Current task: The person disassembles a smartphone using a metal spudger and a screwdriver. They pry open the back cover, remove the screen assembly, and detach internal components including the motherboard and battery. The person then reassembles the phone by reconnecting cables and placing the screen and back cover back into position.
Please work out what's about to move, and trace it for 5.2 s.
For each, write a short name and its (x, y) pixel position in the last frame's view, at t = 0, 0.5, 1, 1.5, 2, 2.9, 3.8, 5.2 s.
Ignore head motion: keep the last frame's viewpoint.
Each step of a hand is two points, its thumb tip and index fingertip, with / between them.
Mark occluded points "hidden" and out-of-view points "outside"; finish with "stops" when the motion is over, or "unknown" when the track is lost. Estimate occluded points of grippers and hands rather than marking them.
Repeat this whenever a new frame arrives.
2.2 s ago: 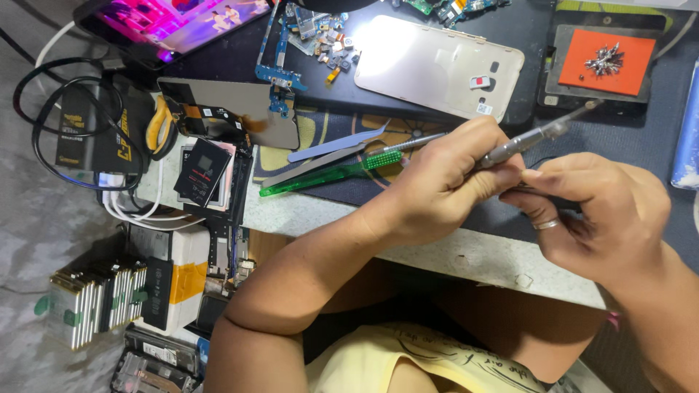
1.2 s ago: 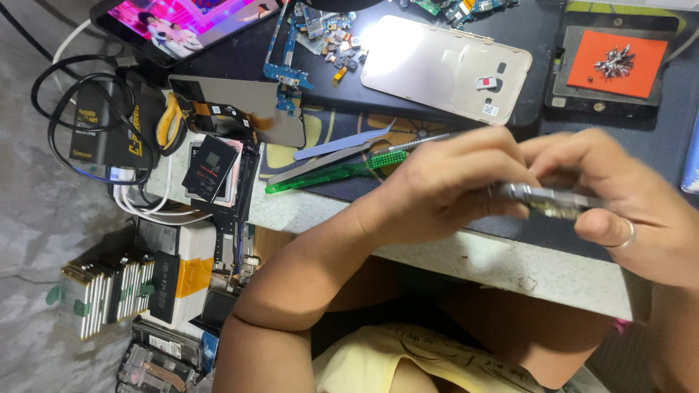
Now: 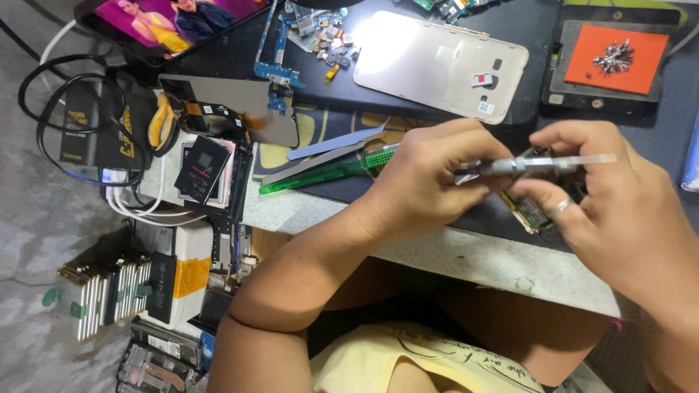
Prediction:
small phone circuit board: (535, 194) (535, 181) (536, 193) (520, 207) (512, 217) (512, 219) (532, 209) (505, 221)
silver screwdriver with red cap: (513, 166) (488, 140) (507, 143) (447, 185) (425, 188) (442, 202) hidden (329, 198)
flat metal spudger: hidden hidden (430, 200) (430, 200) (430, 200) (430, 200) (430, 200) (379, 186)
left hand: (503, 184)/(507, 160) (487, 167)/(489, 160) (487, 158)/(495, 149) (469, 204)/(476, 177) (472, 205)/(468, 187) (486, 204)/(477, 192) (355, 194)/(354, 174) (437, 198)/(394, 179)
right hand: (519, 187)/(551, 137) (518, 172)/(539, 128) (516, 173)/(531, 139) (499, 194)/(509, 162) (490, 198)/(491, 172) (488, 197)/(487, 183) (515, 183)/(516, 162) (500, 210)/(504, 198)

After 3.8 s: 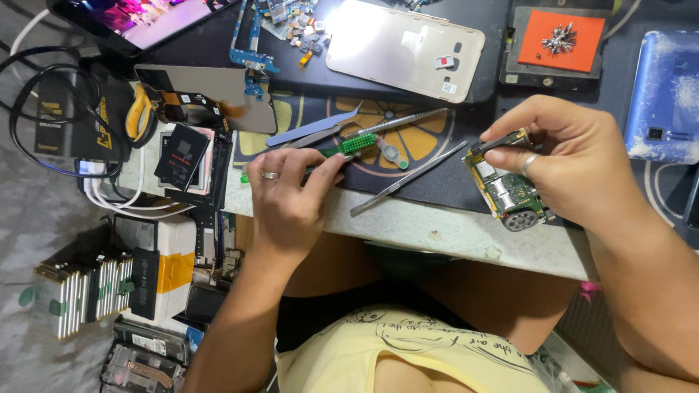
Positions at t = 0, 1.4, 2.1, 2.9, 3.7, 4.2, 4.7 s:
small phone circuit board: (507, 181) (483, 191) (478, 192) (480, 193) (456, 184) (456, 202) (458, 197)
flat metal spudger: (407, 179) (361, 160) (367, 182) (382, 160) (353, 197) (369, 241) (380, 256)
left hand: (339, 176)/(337, 156) (417, 168)/(376, 151) (425, 185)/(380, 160) (439, 180)/(400, 153) (405, 192)/(368, 184) (431, 218)/(423, 211) (441, 212)/(424, 211)
right hand: (491, 159)/(491, 137) (477, 182)/(480, 168) (482, 186)/(480, 178) (483, 182)/(480, 178) (445, 214)/(457, 160) (482, 204)/(455, 188) (474, 201)/(465, 191)

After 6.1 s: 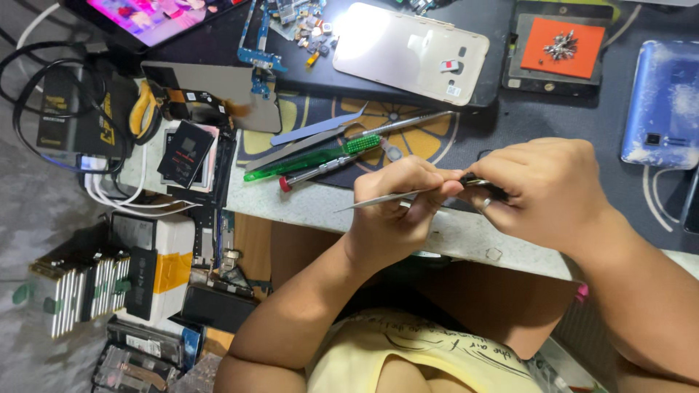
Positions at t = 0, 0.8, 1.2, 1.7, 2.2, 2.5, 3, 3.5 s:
flat metal spudger: (395, 196) (407, 197) (405, 212) (400, 181) (381, 212) (382, 222) (389, 231) (400, 254)
left hand: (457, 184)/(438, 187) (455, 174)/(439, 173) (460, 176)/(440, 177) (452, 184)/(431, 167) (448, 201)/(418, 188) (455, 203)/(425, 191) (463, 198)/(432, 191) (461, 203)/(434, 205)

